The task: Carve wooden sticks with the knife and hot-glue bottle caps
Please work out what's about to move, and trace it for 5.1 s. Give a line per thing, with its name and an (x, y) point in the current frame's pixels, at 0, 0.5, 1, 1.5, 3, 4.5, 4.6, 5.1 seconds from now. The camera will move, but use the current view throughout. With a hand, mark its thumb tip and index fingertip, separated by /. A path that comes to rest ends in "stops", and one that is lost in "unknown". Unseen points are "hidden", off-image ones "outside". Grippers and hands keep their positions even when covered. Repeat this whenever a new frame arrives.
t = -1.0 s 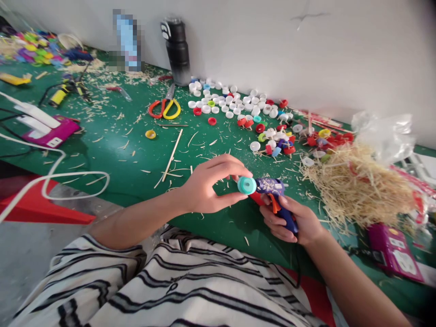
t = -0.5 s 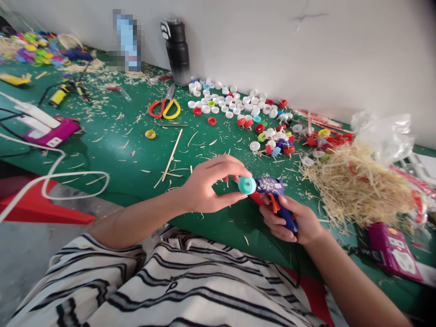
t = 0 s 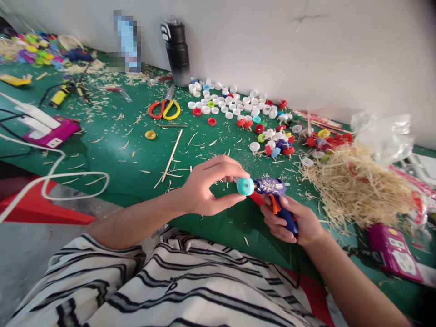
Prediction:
teal bottle cap: (245, 186) (244, 185) (239, 175) (239, 176) (243, 188) (245, 200) (245, 200) (244, 195)
blue hot glue gun: (276, 192) (276, 191) (279, 189) (299, 182) (293, 181) (298, 179) stops
left hand: (245, 198)/(252, 181) (242, 196)/(249, 178) (236, 188)/(240, 167) (238, 188)/(238, 170) (240, 198)/(244, 185) (239, 208)/(246, 197) (239, 208)/(246, 197) (239, 203)/(246, 193)
right hand: (279, 198)/(271, 206) (280, 197)/(272, 205) (284, 195)/(276, 203) (301, 193)/(291, 197) (282, 189)/(291, 198) (288, 189)/(298, 197) (290, 190)/(301, 197) (289, 187)/(302, 199)

